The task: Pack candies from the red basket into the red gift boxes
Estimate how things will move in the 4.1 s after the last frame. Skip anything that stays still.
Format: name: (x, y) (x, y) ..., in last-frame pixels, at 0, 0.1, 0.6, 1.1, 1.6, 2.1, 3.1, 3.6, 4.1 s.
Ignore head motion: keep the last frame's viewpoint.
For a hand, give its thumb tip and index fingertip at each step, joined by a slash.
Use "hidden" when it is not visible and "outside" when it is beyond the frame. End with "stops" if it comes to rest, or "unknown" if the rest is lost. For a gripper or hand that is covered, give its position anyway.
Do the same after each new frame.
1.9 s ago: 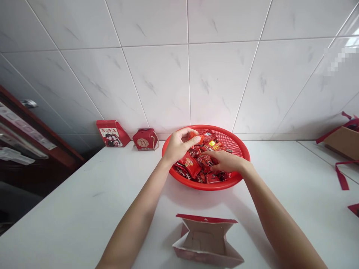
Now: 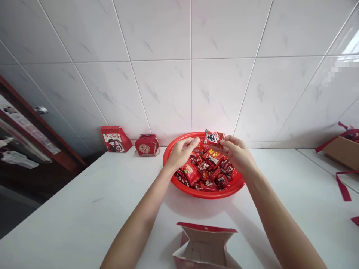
red jujube packet with a large black character: (214, 140) (212, 139) (209, 144) (207, 144) (208, 144) (211, 142) (203, 149) (202, 151) (201, 148)
left hand: (200, 138)/(200, 145) (203, 138)/(203, 147) (208, 142)/(208, 147) (206, 140)/(206, 144) (204, 136)/(204, 141) (198, 137)/(200, 129) (200, 139)/(198, 134) (201, 143)/(199, 139) (197, 141)/(195, 136)
right hand: (218, 140)/(224, 143) (216, 141)/(222, 145) (209, 148)/(211, 147) (208, 148)/(208, 146) (209, 147)/(210, 145) (212, 144)/(211, 141) (215, 163)/(212, 162) (217, 184)/(208, 182) (226, 152)/(227, 152)

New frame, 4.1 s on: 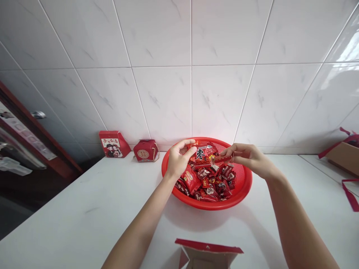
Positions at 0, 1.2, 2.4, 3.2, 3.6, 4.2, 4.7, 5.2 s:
small orange-red candy: (194, 144) hidden (195, 147) (196, 147) (196, 146) (195, 150) (179, 135) (177, 134)
red jujube packet with a large black character: (201, 155) (206, 167) (202, 161) (202, 162) (201, 161) (199, 163) (183, 149) (182, 148)
large red packet with cartoon print: (191, 180) (191, 180) (191, 180) (191, 180) (191, 180) (191, 180) (191, 180) (190, 169)
slim red candy with pale gold end: (220, 158) (210, 153) hidden hidden hidden hidden hidden hidden
left hand: (198, 147)/(195, 142) (207, 158)/(207, 148) (200, 151)/(196, 140) (200, 151)/(196, 140) (201, 151)/(195, 141) (198, 151)/(202, 149) (179, 140)/(181, 136) (178, 140)/(180, 135)
right hand: (228, 159)/(229, 159) (216, 158)/(212, 151) (210, 193)/(204, 197) (215, 192)/(210, 190) (219, 166)/(214, 162) (215, 158)/(214, 152) (195, 179)/(197, 172) (199, 171)/(194, 166)

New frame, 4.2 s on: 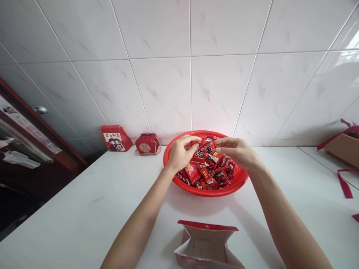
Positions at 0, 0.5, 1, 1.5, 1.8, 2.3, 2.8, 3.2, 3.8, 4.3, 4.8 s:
small orange-red candy: (195, 143) (179, 128) (177, 127) (178, 128) (177, 128) (189, 135) (192, 143) (190, 143) (174, 137) (168, 134) (165, 133)
red jujube packet with a large black character: (199, 155) (183, 142) (182, 141) (182, 141) (182, 142) (192, 151) (196, 163) (191, 164) (179, 154) (174, 151) (171, 150)
dark red candy packet with white label: hidden hidden hidden hidden hidden (211, 145) (211, 146) (207, 149) (191, 141) (184, 137) (182, 135)
large red packet with cartoon print: (192, 172) (192, 172) (193, 160) (202, 165) (206, 166) stops
left hand: (198, 144)/(202, 142) (180, 132)/(181, 129) (178, 132)/(180, 128) (179, 132)/(181, 128) (179, 132)/(180, 125) (191, 139)/(194, 131) (200, 147)/(202, 140) (199, 149)/(200, 140) (184, 143)/(182, 134) (178, 140)/(176, 129) (174, 138)/(173, 128)
right hand: (214, 149)/(213, 144) (195, 170)/(197, 164) (199, 163)/(194, 158) (213, 162)/(198, 155) (210, 165)/(210, 168) (224, 150)/(229, 151) (213, 152)/(224, 155) (212, 153)/(212, 156) (205, 134)/(200, 140) (192, 179)/(185, 169) (192, 167)/(191, 162)

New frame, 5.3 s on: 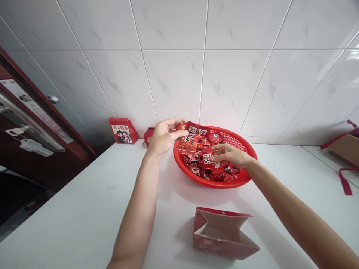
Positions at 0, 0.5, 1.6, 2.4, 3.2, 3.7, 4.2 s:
red paper gift box with Chinese characters: (223, 234) (223, 234) (223, 234) (223, 234) (223, 234) (215, 243) (221, 252)
small orange-red candy: (182, 127) (184, 128) (219, 145) (213, 185) (215, 238) (207, 255) hidden
red jujube packet with a large black character: (188, 143) (189, 145) (223, 171) (279, 198) (248, 197) (234, 197) (223, 221)
dark red candy packet with white label: (197, 130) (199, 132) (239, 150) (304, 208) (257, 217) (236, 220) (228, 241)
red snack packet: hidden (218, 163) (257, 147) (323, 178) (277, 193) (258, 199) (247, 225)
left hand: (192, 132)/(189, 123) (194, 135)/(191, 125) (232, 153)/(228, 139) (229, 194)/(231, 187) (213, 231)/(225, 247) (200, 228)/(207, 226) (199, 233)/(217, 221)
right hand: (209, 161)/(211, 156) (211, 167)/(209, 162) (244, 150)/(241, 152) (313, 192)/(295, 186) unknown

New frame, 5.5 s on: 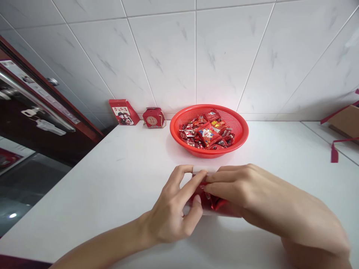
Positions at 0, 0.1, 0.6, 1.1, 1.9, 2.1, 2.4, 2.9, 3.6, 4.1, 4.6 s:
red paper gift box with Chinese characters: (209, 194) (208, 194) (211, 188) (204, 186) (211, 188) (212, 203) (209, 189) (200, 172) (207, 170) stops
red snack packet: (220, 204) (219, 212) (229, 177) hidden hidden hidden hidden hidden hidden hidden hidden
left hand: (194, 195)/(211, 171) (195, 194)/(212, 171) (196, 190)/(208, 168) (198, 193)/(205, 167) (200, 192)/(208, 168) (202, 218)/(211, 186) (202, 205)/(208, 179) (189, 157)/(190, 151) (205, 156)/(201, 137) (199, 156)/(200, 152) (199, 160)/(198, 158)
right hand: (218, 198)/(219, 217) (220, 199)/(219, 218) (223, 180)/(229, 186) (218, 194)/(212, 204) (231, 192)/(227, 187) (247, 212)/(228, 196) (247, 214)/(228, 192) (249, 178)/(232, 162) (223, 160)/(224, 159) (221, 154)/(223, 153) (219, 158)/(224, 154)

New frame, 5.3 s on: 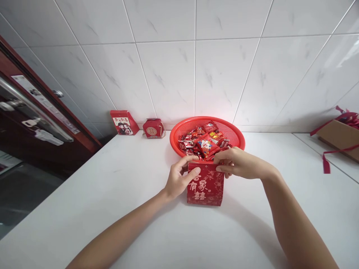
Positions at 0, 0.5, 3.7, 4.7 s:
right hand: (217, 169)/(223, 173) (214, 167)/(223, 171) (204, 241)/(203, 253) (204, 240)/(204, 252)

